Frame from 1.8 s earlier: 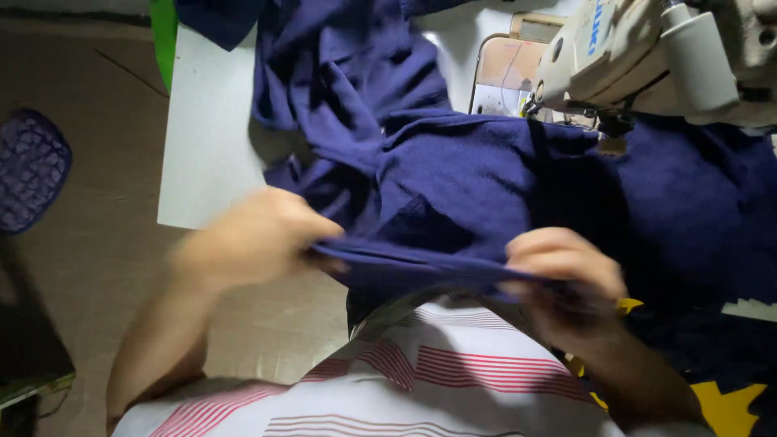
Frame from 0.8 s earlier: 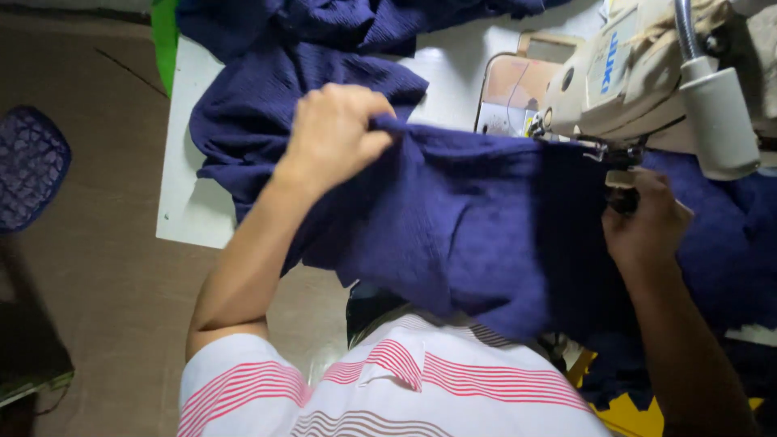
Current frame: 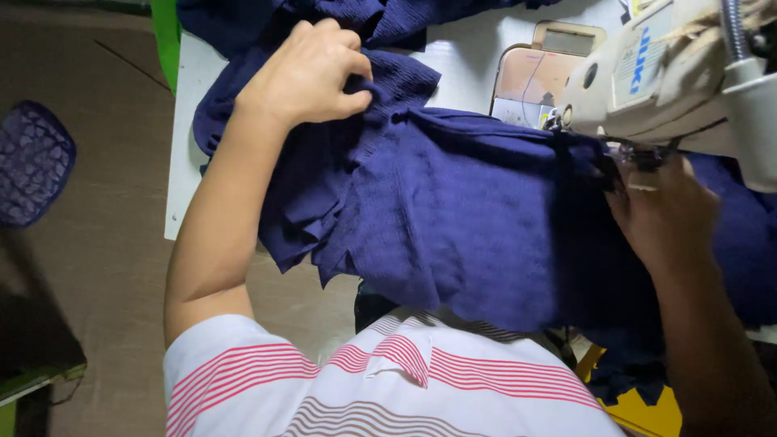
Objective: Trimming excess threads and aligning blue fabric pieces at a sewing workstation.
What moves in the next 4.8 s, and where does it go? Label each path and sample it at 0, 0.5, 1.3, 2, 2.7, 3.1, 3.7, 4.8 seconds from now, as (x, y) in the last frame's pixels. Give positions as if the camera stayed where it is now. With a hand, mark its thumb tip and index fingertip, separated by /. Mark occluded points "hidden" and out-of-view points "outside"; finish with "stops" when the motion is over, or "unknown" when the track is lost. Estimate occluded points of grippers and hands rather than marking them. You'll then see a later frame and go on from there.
thread snips: (534, 170) (445, 147) (428, 109) (500, 176) (569, 240) (433, 146) (462, 246) (519, 221)
blue fabric piece: (486, 218) (455, 232) (434, 227) (466, 218) hidden hidden hidden hidden
blue fabric piece: (303, 182) (302, 190) (295, 180) (444, 331) (461, 222) (428, 236) (462, 183) hidden
blue fabric piece: hidden hidden hidden (292, 151) (315, 203) (317, 206) (348, 261) (450, 214)
left hand: (373, 96)/(366, 85) (358, 113)/(364, 107) (355, 101)/(376, 85) (218, 276)/(208, 244) (393, 132)/(374, 109) (389, 136)/(379, 120) (409, 235)/(384, 214) (394, 111)/(386, 103)
right hand: (615, 200)/(616, 158) (443, 169)/(467, 144) (417, 116)/(458, 127) (705, 404)/(712, 419) (590, 252)/(580, 202) (430, 162)/(465, 158) (418, 262)/(444, 260) (501, 243)/(521, 208)

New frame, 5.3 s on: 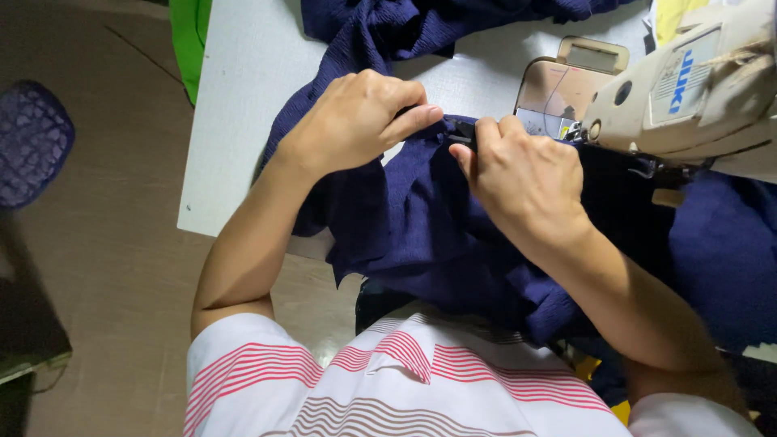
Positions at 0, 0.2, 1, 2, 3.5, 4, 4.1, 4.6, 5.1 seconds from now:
thread snips: (464, 134) (471, 136) (485, 142) hidden hidden hidden hidden (740, 245) (687, 203)
blue fabric piece: (443, 231) (450, 230) (463, 234) (451, 221) (494, 205) (494, 205) (494, 205) hidden hidden
blue fabric piece: (322, 200) (318, 200) (325, 191) (335, 176) (408, 168) (496, 365) (519, 360) (537, 258) (523, 224)
blue fabric piece: hidden hidden hidden hidden hidden (142, 229) (172, 215) (308, 154) (346, 99)
bunch of blue fabric pieces: (395, 24) (395, 24) (395, 24) (395, 24) (395, 24) (416, 40) (421, 39) (444, 34) (444, 34)
left hand: (442, 120)/(407, 122) (435, 137)/(419, 119) (440, 154)/(448, 136) (441, 151)/(481, 138) (344, 136)/(374, 110) (69, 153)/outside unknown
right hand: (452, 153)/(493, 144) (451, 147)/(491, 134) (482, 146)/(486, 141) (494, 174)/(493, 189) (499, 207)/(513, 216) (733, 404)/(757, 424) (695, 395)/(707, 403) (724, 226)/(752, 231) (680, 192)/(693, 193)

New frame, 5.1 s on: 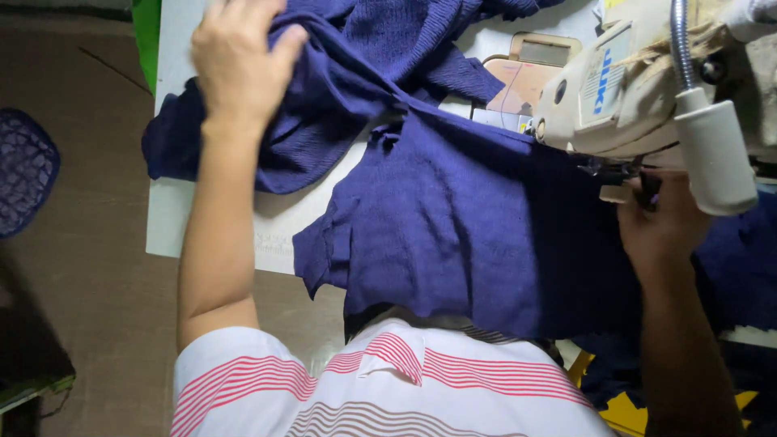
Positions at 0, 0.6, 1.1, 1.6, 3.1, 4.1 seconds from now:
thread snips: (647, 192) (520, 249) (422, 181) (408, 172) (453, 250) (458, 184)
blue fabric piece: (486, 225) (458, 214) (443, 237) (444, 242) (505, 247) (434, 263)
blue fabric piece: (291, 115) (222, 128) (218, 132) (220, 131) (283, 175) (223, 166)
left hand: (305, 38)/(279, 13) (384, 118)/(378, 91) (393, 114)/(381, 112) (391, 124)/(379, 123) (117, 81)/(142, 76) (408, 158)/(419, 134)
right hand: (640, 181)/(651, 181) (506, 237)/(486, 255) (425, 138)/(399, 171) (414, 127)/(391, 161) (432, 230)/(431, 230) (456, 172)/(447, 162)

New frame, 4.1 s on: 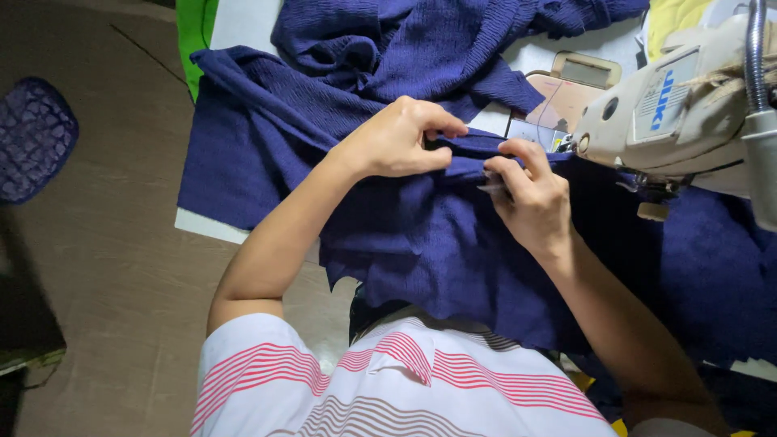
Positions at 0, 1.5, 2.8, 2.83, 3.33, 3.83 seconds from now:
thread snips: (495, 185) (487, 228) (608, 228) (601, 218) (617, 224) hidden
blue fabric piece: (474, 255) (491, 246) (496, 278) (493, 268) (502, 257) (574, 295)
left hand: (450, 154)/(462, 132) (449, 145)/(432, 135) (437, 193)/(440, 161) (435, 179)/(444, 151) (419, 175)/(445, 145) (496, 253)/(483, 228)
right hand: (494, 173)/(487, 162) (481, 219)/(479, 204) (578, 245)/(598, 227) (579, 230)/(597, 210) (598, 230)/(614, 201) (597, 315)/(620, 243)

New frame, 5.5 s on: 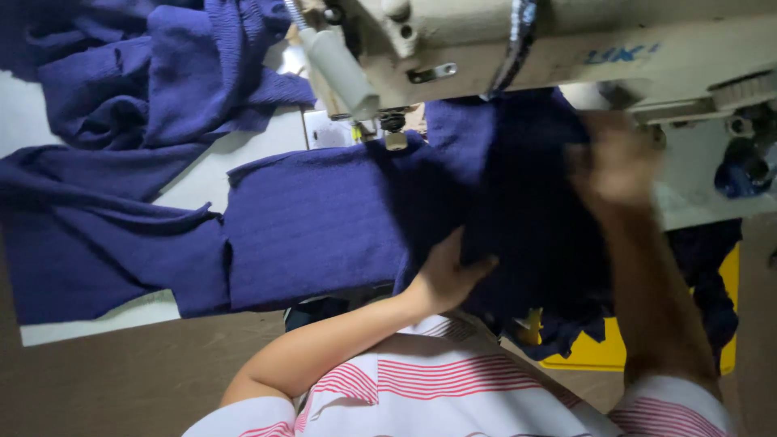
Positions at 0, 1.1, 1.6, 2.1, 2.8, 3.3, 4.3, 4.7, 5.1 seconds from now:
thread snips: hidden (461, 234) (387, 222) (236, 310) (471, 171) (316, 212) (293, 280) (372, 218) (418, 183)
blue fabric piece: (522, 200) (464, 176) stops
blue fabric piece: (103, 237) (103, 237) (65, 234) (212, 312) (330, 236) (302, 228) (239, 202) (239, 202) hidden
blue fabric piece: hidden hidden hidden hidden (134, 247) (150, 235) (199, 272) (297, 277) (312, 234)
blue fabric piece: hidden hidden hidden hidden hidden hidden hidden outside (15, 262)
bunch of blue fabric pieces: (164, 73) (164, 73) (164, 73) (164, 73) (164, 73) (164, 73) (164, 73) (119, 126) (143, 104)
left hand: (498, 262)/(487, 237) (303, 220)/(260, 172) (151, 208)/(140, 196) (144, 313)/(141, 298) (167, 173)/(157, 169) (174, 154)/(177, 151) (129, 294)/(131, 267) (70, 271)/(20, 259) (176, 207)/(160, 191)
right hand: (592, 147)/(620, 112) (446, 240)/(454, 221) (404, 231)/(383, 210) (210, 342)/(211, 277) (460, 174)/(464, 161) (304, 235)/(312, 207) (243, 291)/(277, 289) unknown

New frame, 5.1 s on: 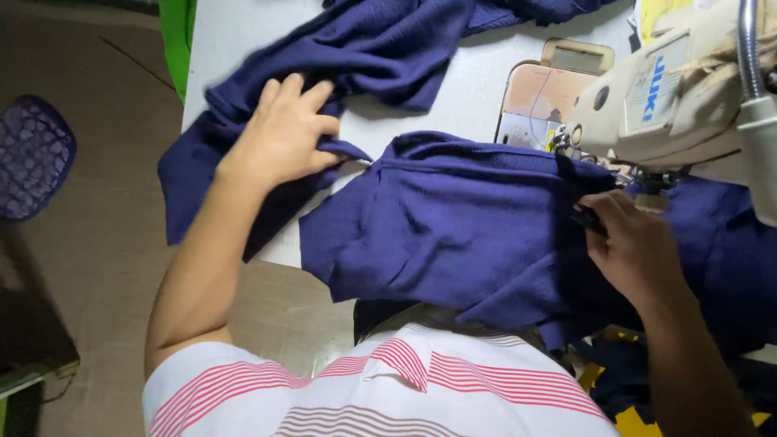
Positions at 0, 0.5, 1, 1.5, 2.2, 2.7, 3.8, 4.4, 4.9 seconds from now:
thread snips: (588, 220) (537, 204) (480, 186) (456, 179) (427, 137) (699, 381) (412, 133) hidden hidden
blue fabric piece: (455, 231) (467, 219) (454, 240) (431, 229) (413, 236) (467, 208) hidden hidden hidden
blue fabric piece: (200, 170) (207, 162) (224, 177) (217, 170) (205, 173) (466, 310) (432, 242) (478, 200) hidden
blue fabric piece: hidden hidden hidden hidden hidden hidden (317, 199) (406, 257) (465, 217)
bunch of blue fabric pieces: (376, 49) (376, 49) (376, 49) (376, 49) (376, 49) (353, 81) (385, 31) stops
left hand: (344, 162)/(335, 141) (382, 136)/(363, 126) (409, 222)/(412, 206) (396, 149)/(367, 137) (386, 144)/(374, 138) (285, 230)/(267, 210) (384, 135)/(373, 133) (312, 218)/(299, 203) (374, 123)/(377, 113)
right hand: (594, 232)/(583, 206) (606, 211)/(606, 180) (499, 191)/(479, 172) (466, 178)/(476, 171) (410, 169)/(441, 142) (621, 383)/(618, 387) (411, 142)/(445, 151) (566, 365)/(578, 343) (638, 241)/(636, 207)

